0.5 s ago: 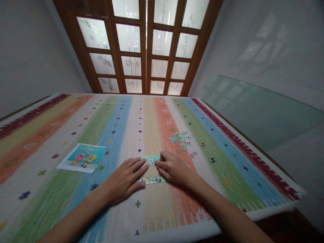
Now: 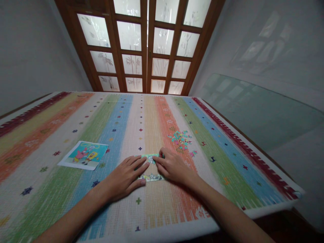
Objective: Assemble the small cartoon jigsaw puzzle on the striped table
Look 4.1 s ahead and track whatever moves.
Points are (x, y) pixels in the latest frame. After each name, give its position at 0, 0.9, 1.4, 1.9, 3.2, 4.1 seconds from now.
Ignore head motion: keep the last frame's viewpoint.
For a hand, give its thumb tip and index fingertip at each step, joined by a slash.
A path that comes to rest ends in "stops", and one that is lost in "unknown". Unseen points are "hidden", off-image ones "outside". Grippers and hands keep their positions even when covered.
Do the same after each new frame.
small multicolored jigsaw piece: hidden hidden hidden (189, 139) (187, 139) (151, 171)
right hand: (157, 163)/(154, 162) (155, 165)/(151, 163) (191, 137)/(190, 136) (191, 138)/(190, 136) (187, 135)/(187, 135) (153, 172)/(150, 173)

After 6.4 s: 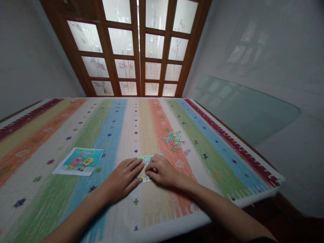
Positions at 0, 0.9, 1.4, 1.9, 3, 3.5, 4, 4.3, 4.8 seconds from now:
left hand: (141, 179)/(146, 166) (141, 180)/(146, 166) (141, 179)/(146, 166) (141, 179)/(146, 166) (138, 179)/(145, 163) (132, 179)/(139, 160) (131, 176)/(141, 163) stops
right hand: (146, 173)/(146, 176) (178, 144)/(179, 146) (178, 148)/(179, 149) (180, 149)/(179, 150) (176, 148)/(177, 147) stops

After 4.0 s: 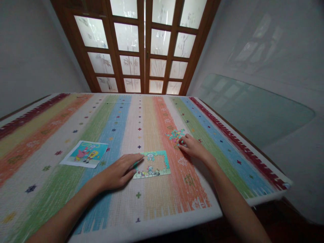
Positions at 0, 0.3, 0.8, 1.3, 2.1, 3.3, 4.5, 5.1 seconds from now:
small turquoise patterned jigsaw piece: (180, 141) (179, 142) (179, 143) (179, 143) (179, 143) (151, 162) stops
left hand: (134, 171)/(144, 159) (135, 171)/(144, 160) (134, 171)/(144, 160) (134, 170)/(143, 156) (136, 170)/(143, 157) (137, 170)/(143, 158) (142, 177)/(144, 157) (142, 177)/(144, 158)
right hand: (179, 146)/(179, 145) (179, 145)/(180, 146) (179, 145)/(181, 147) (179, 145)/(180, 148) (179, 144)/(179, 147) (154, 162)/(151, 164) (150, 163)/(148, 160) (151, 162)/(149, 163)

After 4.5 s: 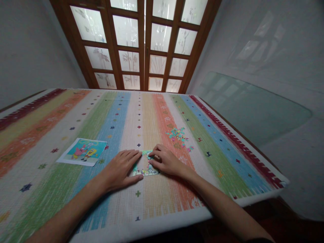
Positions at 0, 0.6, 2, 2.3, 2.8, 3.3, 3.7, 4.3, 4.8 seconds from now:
right hand: (150, 162)/(148, 158) (151, 160)/(149, 161) (149, 163)/(148, 161) (149, 164)/(148, 161) (149, 163)/(148, 161) (149, 163)/(148, 162) (167, 142)/(167, 146) (193, 135)/(191, 137) (190, 140)/(188, 140)

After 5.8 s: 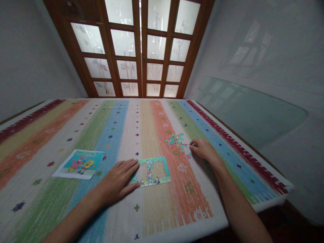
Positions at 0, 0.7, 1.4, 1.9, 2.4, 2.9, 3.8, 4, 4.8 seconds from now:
right hand: (192, 147)/(190, 147) (193, 149)/(195, 153) (182, 146)/(177, 145) (182, 143)/(178, 140) (181, 145)/(177, 144) (181, 148)/(181, 149) (180, 147)/(180, 149) (183, 146)/(181, 147) (192, 146)/(188, 146)

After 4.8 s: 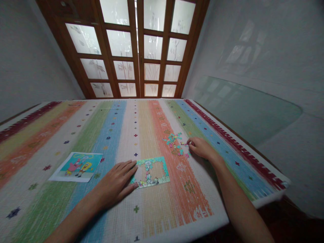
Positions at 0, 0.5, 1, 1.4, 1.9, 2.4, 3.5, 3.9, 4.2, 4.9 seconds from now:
left hand: (135, 184)/(139, 169) (135, 185)/(138, 170) (125, 172)/(136, 168) (129, 173)/(133, 173) (129, 171)/(126, 178) (126, 175)/(126, 179) (127, 176)/(127, 180) stops
right hand: (190, 145)/(186, 145) (192, 146)/(187, 145) (190, 146)/(187, 145) (192, 147)/(188, 147) (191, 144)/(184, 143) (180, 143)/(177, 144) (172, 145)/(169, 140) (169, 147)/(167, 144) (170, 147)/(171, 150) (172, 145)/(168, 143)

